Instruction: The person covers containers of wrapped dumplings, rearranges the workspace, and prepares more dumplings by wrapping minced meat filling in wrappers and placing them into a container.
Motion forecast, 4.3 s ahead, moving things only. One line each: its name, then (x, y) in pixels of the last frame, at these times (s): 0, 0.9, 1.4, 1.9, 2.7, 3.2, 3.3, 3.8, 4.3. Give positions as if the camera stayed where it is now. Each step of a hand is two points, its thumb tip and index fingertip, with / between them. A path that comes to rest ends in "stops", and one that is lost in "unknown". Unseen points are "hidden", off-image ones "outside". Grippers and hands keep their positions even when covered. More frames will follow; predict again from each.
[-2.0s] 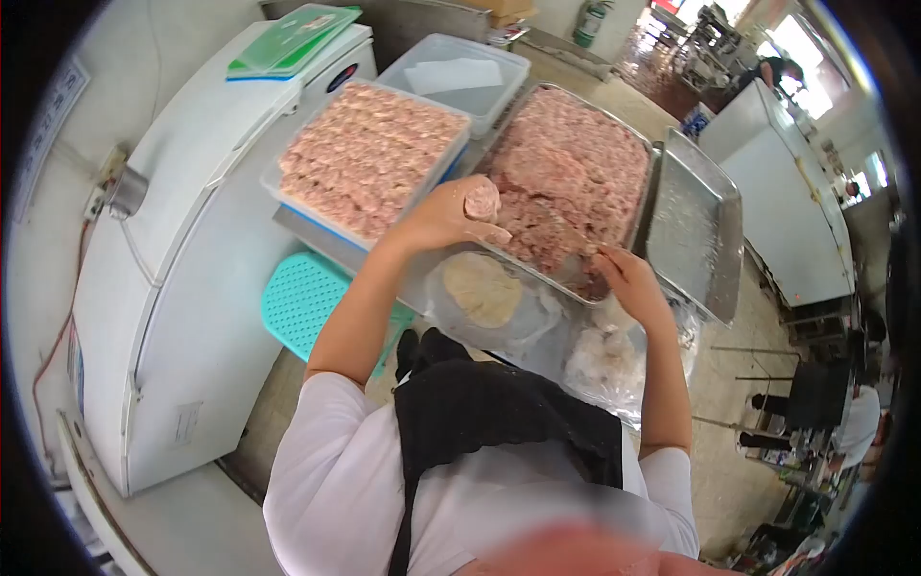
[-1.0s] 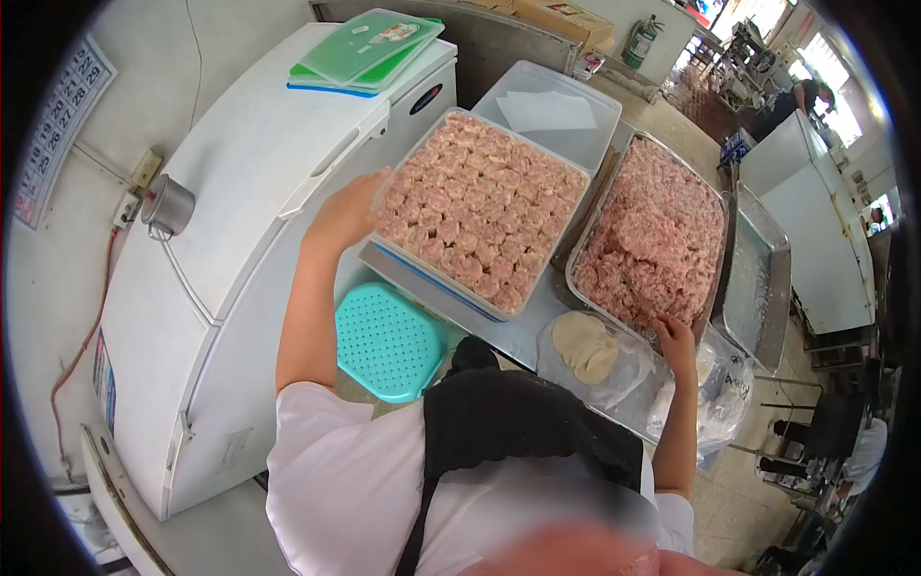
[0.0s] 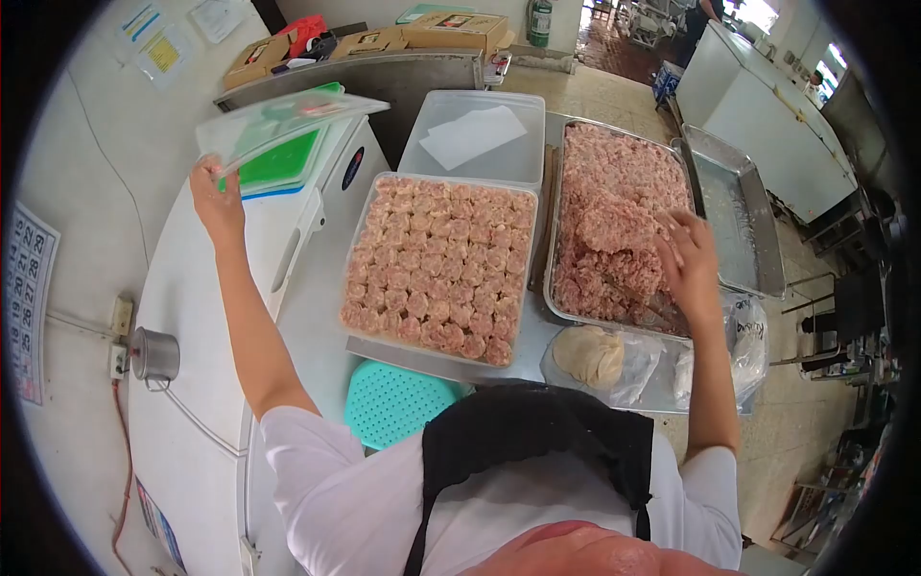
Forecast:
clear plastic lid with label: (285, 127) (433, 261) (439, 264) (437, 270) (436, 270) (441, 258) stops
left hand: (231, 167)/(219, 169) (349, 242)/(349, 228) (348, 235)/(343, 230) (383, 159)/(377, 173) (382, 173)/(377, 177) (341, 252)/(335, 237) (339, 260)/(335, 247) (335, 264)/(332, 245) (346, 251)/(340, 226)
right hand: (659, 242)/(664, 218) (480, 373)/(462, 335) (481, 203)/(493, 176) (479, 205)/(491, 180) (478, 203)/(490, 180) (456, 339)/(451, 290) (452, 370)/(442, 311) (442, 368)/(434, 316) (461, 346)/(456, 318)

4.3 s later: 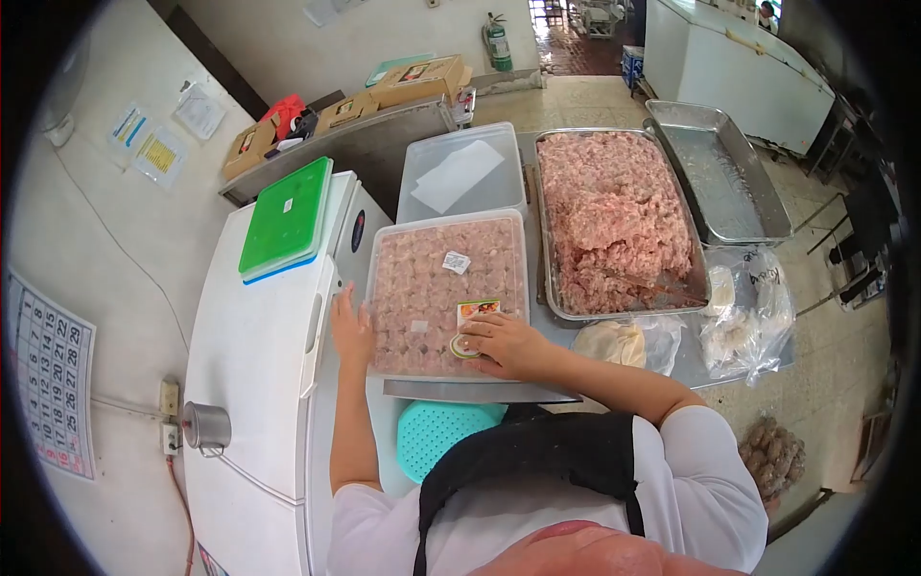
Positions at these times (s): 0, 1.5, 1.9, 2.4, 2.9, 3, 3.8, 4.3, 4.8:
empty clear plastic container: (459, 173) (445, 163) (451, 163) (438, 93) (426, 257) (436, 271) (442, 287) stops
left hand: (362, 304)/(351, 284) (502, 157)/(491, 115) (514, 157)/(513, 116) (437, 81)/(419, 49) (493, 337)/(505, 309) (516, 354)/(521, 321) (528, 372)/(532, 336) (513, 318)/(481, 301) (508, 318)/(477, 301)
right hand: (474, 365)/(465, 341) (527, 183)/(522, 168) (524, 186)/(521, 174) (528, 203)/(535, 199) (642, 246)/(641, 231) (654, 261)/(654, 248) (689, 324)/(689, 314) (766, 345)/(765, 336) (767, 323)/(765, 315)

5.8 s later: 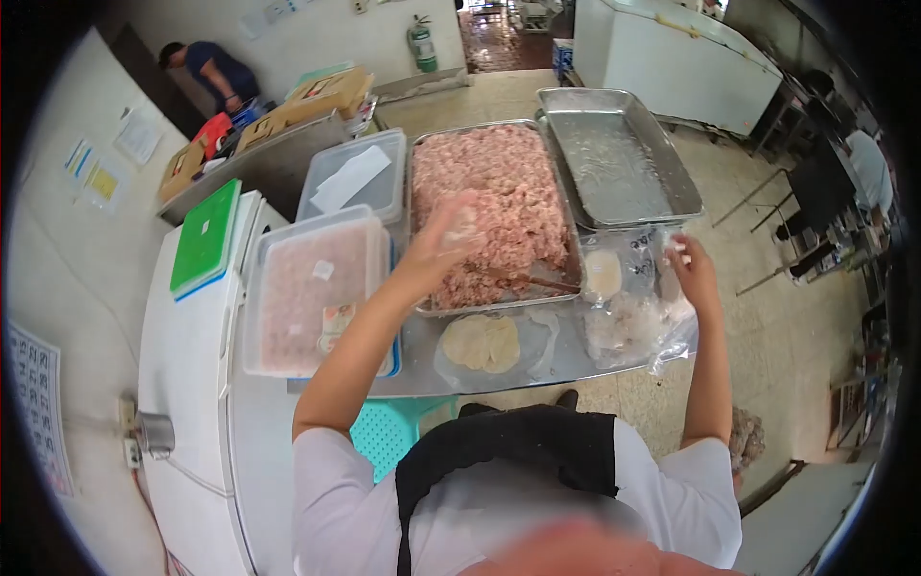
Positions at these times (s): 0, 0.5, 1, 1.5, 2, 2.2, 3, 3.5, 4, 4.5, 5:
nested empty metal trays: (617, 157) (618, 157) (615, 158) (641, 152) (574, 122) (427, 146) (171, 378) (167, 362) (155, 359) stops
left hand: (478, 245)/(473, 195) (604, 185)/(571, 182) (583, 193)/(562, 189) (607, 161)/(601, 162) (516, 155)/(490, 138) (337, 232)/(327, 205) (173, 453)/(173, 442) (173, 425)/(174, 435) (187, 394)/(177, 380) (218, 364)/(191, 350) (183, 377)/(175, 362)
right hand: (669, 252)/(676, 239) (695, 184)/(706, 175) (688, 181)/(677, 186) (720, 186)/(707, 185) (699, 171)/(687, 169) (592, 163)/(583, 160) (193, 318)/(198, 311) (182, 293)/(201, 286) (292, 258)/(292, 236) (476, 310)/(477, 295) (358, 367)/(353, 333)

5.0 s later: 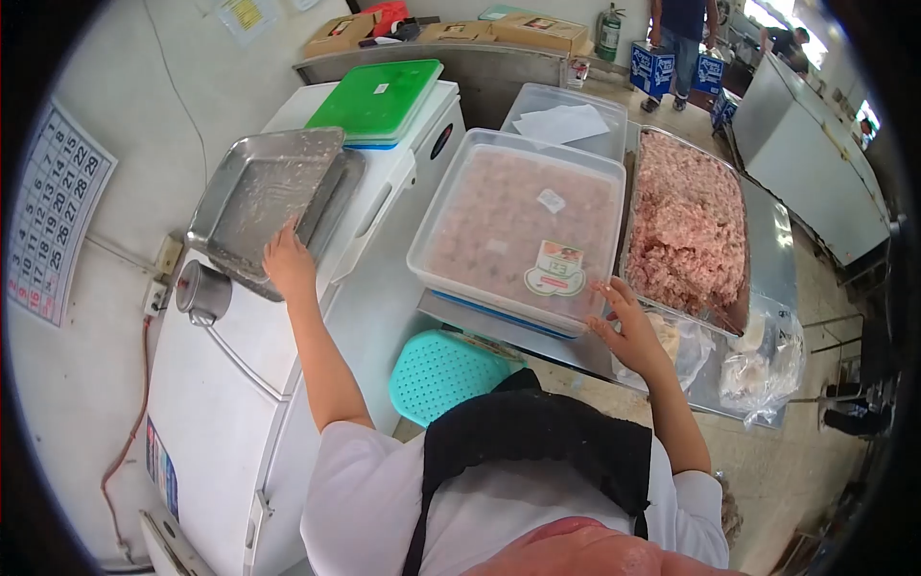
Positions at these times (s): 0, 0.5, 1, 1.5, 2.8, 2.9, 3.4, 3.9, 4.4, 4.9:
clear plastic lid with label: (524, 235) (524, 235) (524, 235) (524, 235) (524, 235) (524, 235) (524, 235) (526, 230) (529, 225) (563, 213)
clear container of dumplings: (524, 239) (524, 239) (524, 239) (524, 239) (524, 239) (524, 239) (524, 239) (525, 234) (526, 230) (559, 221)
empty clear plastic container: (521, 229) (520, 227) (521, 227) (683, 219) (603, 118) (583, 92) (569, 116) stops
left hand: (297, 240)/(294, 218) (305, 240)/(304, 217) (356, 199)/(357, 200) (603, 55)/(609, 33) (497, 165)/(481, 143) (459, 183)/(446, 162) (413, 217)/(419, 209) (406, 208)/(435, 197) (415, 198)/(431, 193) (471, 199)/(444, 175)
right hand: (590, 323)/(595, 285) (582, 336)/(597, 311) (584, 335)/(598, 314) (744, 337)/(763, 332) (688, 167)/(699, 164) (667, 133)/(680, 135) (621, 192)/(629, 169) (575, 297)/(593, 266) (582, 295)/(593, 259) (654, 258)/(645, 228)

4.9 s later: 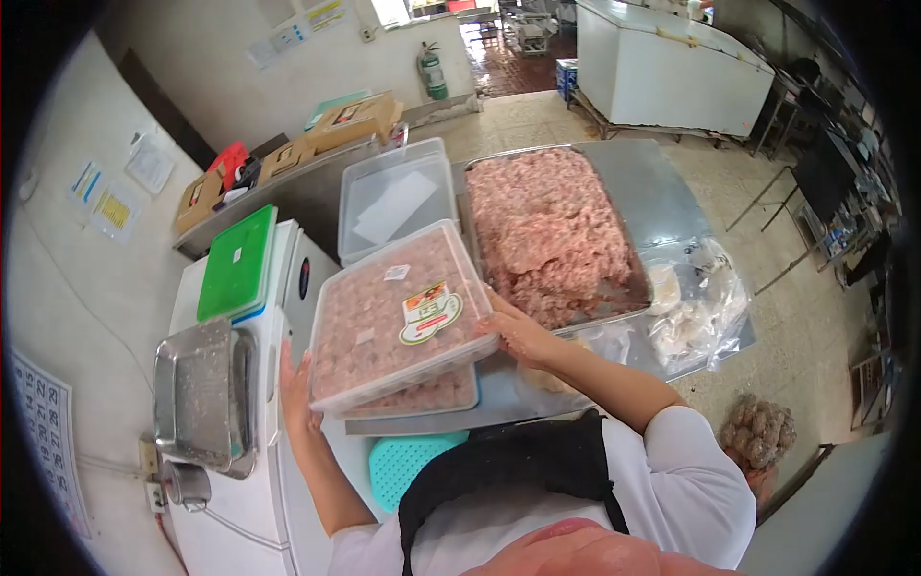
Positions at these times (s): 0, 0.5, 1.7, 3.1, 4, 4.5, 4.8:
clear plastic lid with label: (399, 314) (581, 213) (645, 176) (645, 176) (645, 176) (645, 176) hidden
clear container of dumplings: (400, 321) (584, 219) (661, 217) stops
dumpling container with clear lid: (424, 396) (424, 396) (424, 396) (389, 342) (647, 191) (678, 182) (657, 168)
left hand: (309, 353)/(289, 337) (517, 238)/(469, 206) (640, 204)/(626, 171) (299, 366)/(310, 351) (587, 195)/(549, 163) (642, 183)/(610, 161) (648, 171)/(607, 159)
right hand: (477, 323)/(471, 288) (680, 248)/(664, 207) (687, 211)/(680, 187) (465, 389)/(460, 350) (726, 228)/(711, 204) (737, 198)/(725, 194) (708, 174)/(703, 176)

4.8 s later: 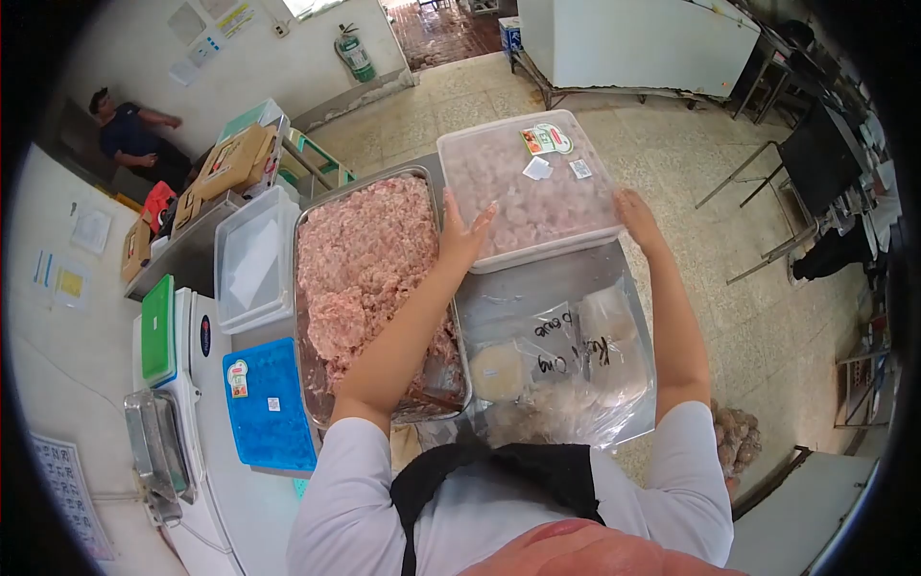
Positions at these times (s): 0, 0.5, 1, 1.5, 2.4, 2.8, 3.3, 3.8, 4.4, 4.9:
dumpling container with blue lid: (268, 405) (268, 405) (268, 405) (268, 405) (247, 414) (298, 365) (519, 234) (528, 173) (517, 169) (517, 169)
left hand: (495, 209)/(445, 190) (367, 270)/(330, 233) (231, 406)/(216, 404) (218, 430)/(224, 420) (210, 437)/(206, 423) (220, 398)/(207, 365) (425, 230)/(390, 201) (475, 177)/(437, 168) (235, 264)/(222, 255) (280, 301)/(276, 296)
right hand: (617, 192)/(616, 187) (613, 200)/(618, 186) (484, 312)/(488, 293) (318, 466)/(323, 441) (270, 455)/(272, 413) (378, 452)/(388, 387) (628, 297)/(622, 259) (618, 179)/(616, 177) (606, 193)/(617, 179) (477, 264)/(501, 218)

